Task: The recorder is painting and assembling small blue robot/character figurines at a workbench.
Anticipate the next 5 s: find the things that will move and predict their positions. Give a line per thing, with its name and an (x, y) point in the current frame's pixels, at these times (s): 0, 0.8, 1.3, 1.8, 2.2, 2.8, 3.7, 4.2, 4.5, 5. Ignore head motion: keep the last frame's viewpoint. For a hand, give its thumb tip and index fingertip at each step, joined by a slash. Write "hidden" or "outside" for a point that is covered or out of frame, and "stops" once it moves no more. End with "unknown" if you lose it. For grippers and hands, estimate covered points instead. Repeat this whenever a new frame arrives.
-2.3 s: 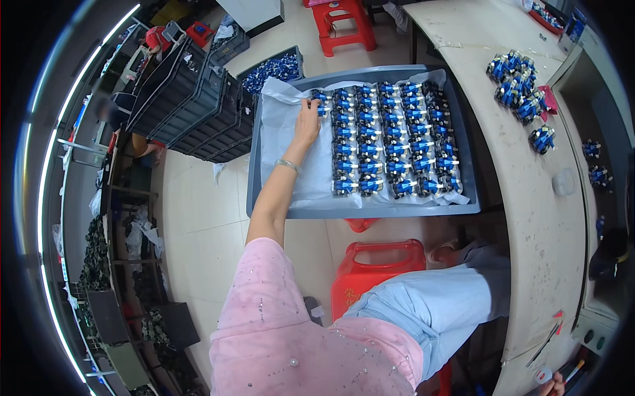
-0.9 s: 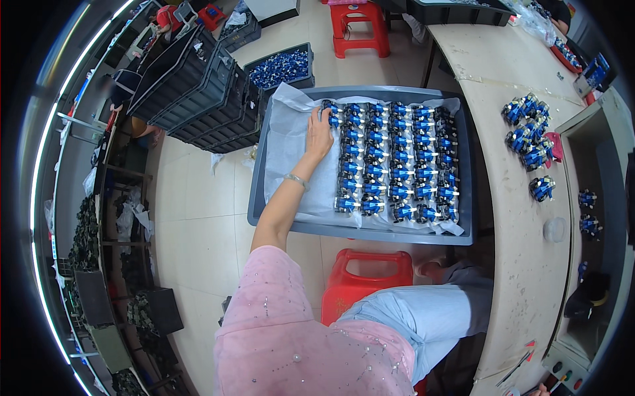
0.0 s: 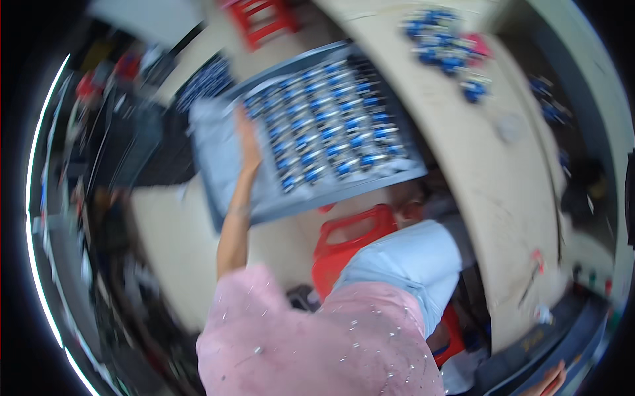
red paintbrush: hidden outside (559, 370) (552, 393) hidden (524, 209) (538, 327) (544, 331) (549, 329) (540, 336)
blue wheelchair figurine: hidden (553, 382) (550, 377) (541, 390) hidden (519, 225) (510, 261) stops
blue wheelchair figurine: hidden (544, 391) (540, 384) (547, 385) hidden (538, 229) stops
left hand: (254, 124)/(241, 108) (465, 161)/(461, 98) (467, 150)/(465, 99) (522, 176)/(513, 115) (539, 288)/(555, 245) (507, 229)/(526, 212) (507, 289)/(516, 254) (505, 288)/(515, 255) (504, 287)/(518, 253) (504, 285)/(521, 249)
right hand: (562, 366)/(564, 364) outside (555, 371)/(547, 379) (552, 383)/(544, 388) unknown

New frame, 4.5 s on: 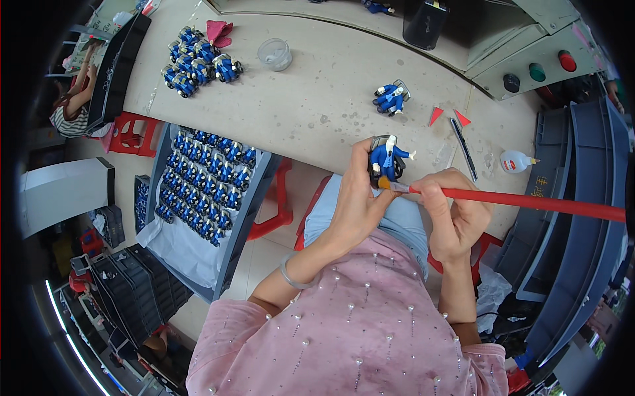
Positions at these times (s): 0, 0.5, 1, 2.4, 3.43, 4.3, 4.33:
red paintbrush: (501, 199) (489, 222) (461, 195) (472, 197) (472, 194) stops
blue wheelchair figurine: (387, 161) (384, 159) (391, 164) (407, 168) stops
left hand: (406, 188)/(383, 145) (403, 187)/(380, 139) (413, 195)/(392, 152) (382, 167)/(412, 157) (377, 163)/(414, 161) stops
right hand: (422, 186)/(420, 184) (441, 181)/(441, 169) (425, 161)/(431, 149) (433, 161)/(445, 157) (442, 151)/(440, 152) (440, 143)/(434, 144) (440, 143)/(434, 144)

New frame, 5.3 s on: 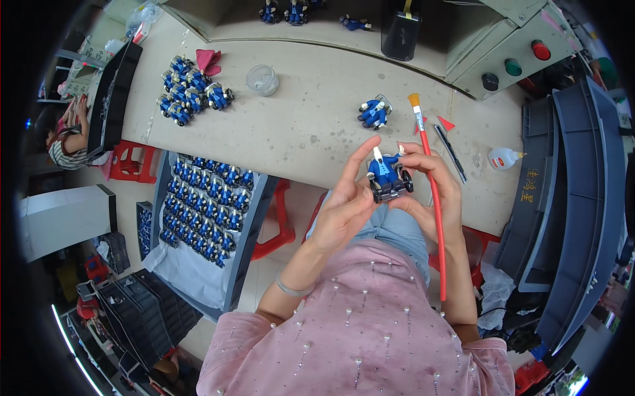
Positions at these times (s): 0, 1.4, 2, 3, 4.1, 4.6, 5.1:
red paintbrush: (435, 190) (431, 200) (439, 202) stops
blue wheelchair figurine: (387, 175) (385, 184) (400, 193) (402, 197) (397, 183) (395, 183) (385, 179)
left hand: (372, 186)/(375, 140) (398, 215)/(374, 148) (411, 231)/(388, 150) (406, 227)/(402, 158) (396, 210)/(387, 143) (379, 198)/(389, 147) (367, 198)/(398, 158)
right hand: (386, 208)/(405, 158) (388, 211)/(401, 173) (393, 216)/(417, 179) (389, 230)/(414, 191) (399, 208)/(418, 170) (399, 209)/(422, 176) (391, 210)/(415, 178)

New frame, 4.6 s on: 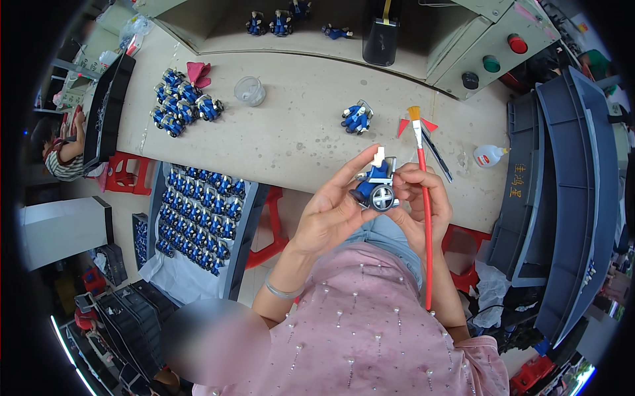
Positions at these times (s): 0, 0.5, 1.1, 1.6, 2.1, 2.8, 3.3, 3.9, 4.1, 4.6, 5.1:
red paintbrush: (427, 203) (422, 204) (420, 202) (422, 203) (423, 199) (414, 209) (443, 217) (447, 191) (432, 157) (426, 132) (426, 132)
blue wheelchair figurine: (376, 184) (366, 181) (365, 178) (365, 168) (375, 180) (374, 187) (380, 186) (338, 168) (323, 170) (320, 129) (315, 130)
blue wheelchair figurine: (356, 118) (356, 118) (356, 118) (356, 118) (356, 118) (356, 118) (356, 118) (356, 118) (356, 118) (361, 118) (361, 189)
left hand: (360, 198)/(370, 150) (349, 199)/(379, 160) (348, 198)/(380, 165) (377, 194)/(350, 139) (384, 208)/(363, 146) (384, 220)/(366, 158) (377, 207)/(369, 155) (324, 180)/(328, 147) (310, 182)/(311, 150) (314, 149)/(311, 110) (366, 219)/(348, 153)
right hand: (382, 209)/(403, 176) (374, 210)/(395, 178) (373, 208)/(393, 174) (379, 199)/(393, 165) (375, 210)/(395, 171) (369, 216)/(390, 181) (406, 217)/(419, 185) (444, 176)/(443, 157) (443, 144)/(436, 121) (356, 133)/(366, 96) (375, 190)/(364, 156)

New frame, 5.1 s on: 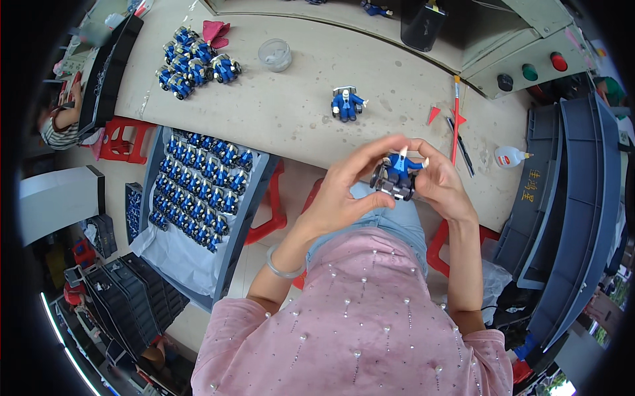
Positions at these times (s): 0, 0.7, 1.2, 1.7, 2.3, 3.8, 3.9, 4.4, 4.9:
red paintbrush: (456, 122) (456, 122) (456, 122) (456, 122) (456, 122) (469, 171) (484, 176) (491, 160) (508, 171)
blue wheelchair figurine: (397, 173) (411, 172) (412, 169) (399, 162) (397, 158) (387, 163) (388, 164) (394, 171) (389, 179)
left hand: (398, 205)/(388, 133) (417, 207)/(415, 157) (421, 203)/(412, 144) (405, 180)/(394, 132) (375, 156)/(395, 135) (395, 192)/(382, 130) (394, 189)/(385, 130) (399, 197)/(394, 138) (392, 196)/(396, 148)
right hand: (413, 176)/(398, 139) (431, 157)/(412, 137) (432, 155)/(412, 135) (420, 160)/(411, 137) (412, 168)/(418, 140) (477, 133)/(480, 125) (491, 143)/(491, 132) (490, 161)/(471, 143) (450, 162)/(443, 164)

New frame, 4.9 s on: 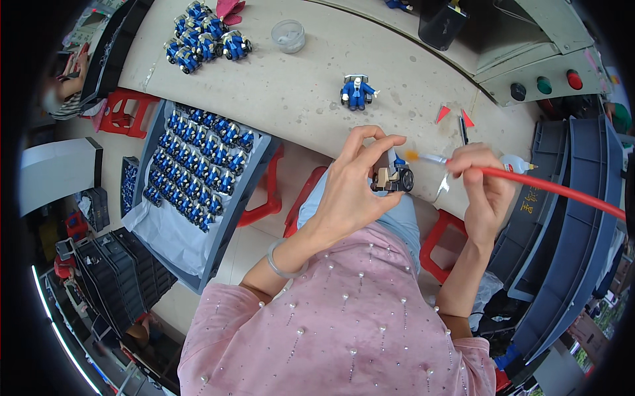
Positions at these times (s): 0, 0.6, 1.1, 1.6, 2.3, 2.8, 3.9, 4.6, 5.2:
red paintbrush: (516, 178) (500, 184) (484, 201) (495, 208) (499, 213) (520, 207) (535, 229) (499, 212) (495, 213)
blue wheelchair figurine: (393, 172) (402, 169) (423, 173) (438, 184) (445, 185) (434, 177) (419, 156) (435, 174) (432, 172)
left hand: (394, 190)/(403, 142) (407, 197)/(405, 149) (427, 214)/(418, 155) (443, 226)/(437, 167) (447, 226)/(441, 166) (417, 179)/(425, 159) (383, 146)/(415, 149) (425, 199)/(428, 165) (427, 195)/(423, 142)
right hand: (458, 162)/(451, 164) (477, 150)/(470, 141) (446, 176)/(462, 171) (459, 181)/(474, 183) (464, 196)/(479, 201) (491, 186)/(499, 183) (502, 189)/(488, 178) (462, 175)/(472, 172) (460, 173)/(469, 170)

